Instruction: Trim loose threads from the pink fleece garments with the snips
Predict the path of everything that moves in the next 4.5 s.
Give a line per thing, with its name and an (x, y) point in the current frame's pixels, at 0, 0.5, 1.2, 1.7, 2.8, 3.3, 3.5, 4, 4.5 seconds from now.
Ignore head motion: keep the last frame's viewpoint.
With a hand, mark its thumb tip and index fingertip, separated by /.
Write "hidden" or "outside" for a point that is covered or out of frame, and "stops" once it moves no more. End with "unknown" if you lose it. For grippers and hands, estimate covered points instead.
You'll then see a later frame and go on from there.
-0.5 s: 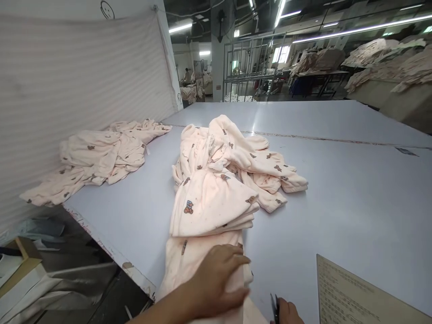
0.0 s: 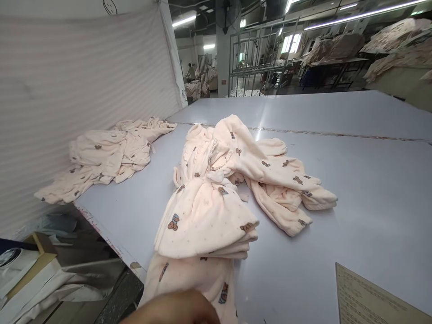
tied bundle of pink fleece garments: (216, 187) (219, 184) (212, 179) (212, 180) (211, 180) (211, 181) (211, 181) (215, 182) (215, 182)
green-handled thread snips: hidden (284, 270) (239, 223) (235, 219) (238, 227) (236, 228) (240, 230) (277, 231) (265, 235)
left hand: outside (231, 216)/(236, 210) (221, 213)/(223, 211) (218, 220)/(224, 213) (220, 201)/(224, 216) (223, 203)/(223, 217) (222, 206)/(223, 215) (249, 236)/(253, 235) (236, 243)/(236, 239)

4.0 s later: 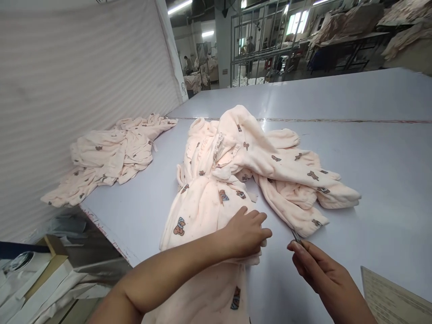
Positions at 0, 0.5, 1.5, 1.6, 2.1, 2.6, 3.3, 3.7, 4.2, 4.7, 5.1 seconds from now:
green-handled thread snips: (298, 240) (284, 246) (250, 231) (245, 232) (246, 243) (288, 236) (288, 250) (250, 241) (229, 229) (243, 213) (239, 231)
left hand: (264, 245)/(268, 243) (249, 253)/(249, 248) (227, 217)/(224, 229) (228, 218)/(224, 230) (232, 219)/(220, 233) (258, 264)/(256, 252) (234, 246)/(238, 249) (220, 225)/(209, 225) (222, 227)/(217, 228) (226, 209)/(209, 216) (227, 209)/(212, 219)
right hand: (294, 247)/(300, 268) (282, 250)/(280, 268) (248, 233)/(248, 249) (245, 236)/(248, 255) (237, 246)/(239, 250) (288, 240)/(283, 253) (287, 255)/(289, 274) (244, 242)/(242, 252) (226, 230)/(230, 247) (235, 210)/(233, 216) (233, 230)/(233, 241)

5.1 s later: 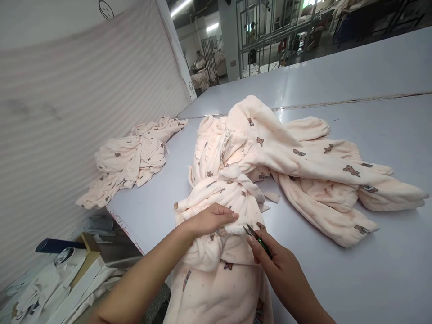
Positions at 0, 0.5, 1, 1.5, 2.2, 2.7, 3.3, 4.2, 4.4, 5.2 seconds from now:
green-handled thread snips: (257, 239) (254, 240) (299, 245) (262, 246) (285, 251) (256, 237) (265, 216) (263, 238) (260, 236) (275, 244)
left hand: (242, 216)/(225, 226) (246, 223)/(229, 233) (258, 255)/(265, 242) (239, 239)/(250, 236) (245, 239)/(249, 241) (240, 234)/(245, 238) (244, 215)/(241, 222) (248, 216)/(238, 225) (250, 217)/(240, 226) (247, 226)/(251, 227)
right hand: (250, 239)/(251, 250) (249, 241)/(255, 256) (299, 248)/(298, 270) (261, 250)/(268, 274) (286, 256)/(284, 273) (257, 240)/(265, 266) (254, 212)/(250, 218) (258, 239)/(257, 248) (257, 237)/(256, 248) (271, 242)/(273, 260)

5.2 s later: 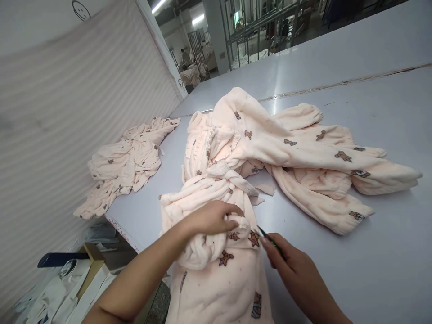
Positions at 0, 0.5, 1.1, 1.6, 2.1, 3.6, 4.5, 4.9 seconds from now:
green-handled thread snips: (269, 240) (312, 246) (273, 237) (276, 226) (272, 236) (244, 227) stops
left hand: (239, 225)/(244, 225) (211, 196)/(217, 197) (229, 232)/(233, 225) (202, 183)/(199, 188) (223, 226)/(223, 225) (232, 209)/(231, 219) stops
right hand: (263, 239)/(267, 256) (312, 252)/(317, 277) (273, 238)/(271, 257) (273, 231)/(269, 242) (256, 232)/(258, 228) (237, 228)/(238, 232) (240, 227)/(239, 234) (238, 229)/(238, 236)

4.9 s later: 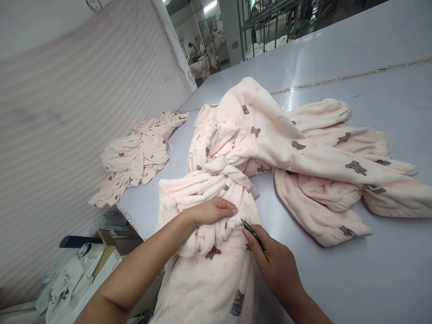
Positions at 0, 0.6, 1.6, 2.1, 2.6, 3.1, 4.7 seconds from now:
tied bundle of pink fleece garments: (221, 172) (221, 173) (249, 168) (244, 173) (242, 181) (249, 185) (277, 173)
green-handled thread snips: (253, 233) (262, 226) (297, 241) (347, 295) outside hidden hidden
left hand: (241, 212)/(235, 222) (240, 220)/(239, 225) (263, 214)/(258, 196) (196, 252)/(200, 239) (233, 322)/(245, 289) outside (277, 270)/(280, 267)
right hand: (246, 234)/(246, 240) (262, 229)/(263, 245) (291, 239)/(291, 237) (315, 290)/(317, 269) outside/(296, 296) unknown

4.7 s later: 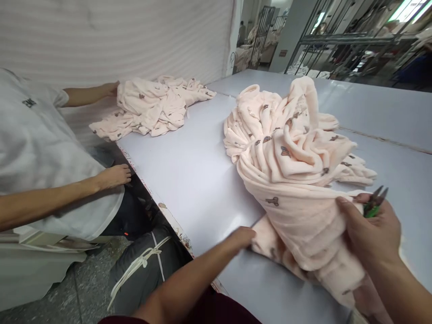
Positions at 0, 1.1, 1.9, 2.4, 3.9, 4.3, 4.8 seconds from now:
tied bundle of pink fleece garments: (290, 167) (281, 165) (280, 167) (282, 169) (284, 167) (285, 168) (281, 172)
green-handled thread snips: hidden (267, 233) (259, 235) (295, 235) (268, 255) (299, 243) (384, 267)
left hand: (259, 229)/(259, 230) (246, 223)/(247, 216) (250, 213)/(248, 227) (228, 215)/(233, 208) (264, 224)/(262, 253) (249, 237)/(254, 243) (259, 266)/(256, 252)

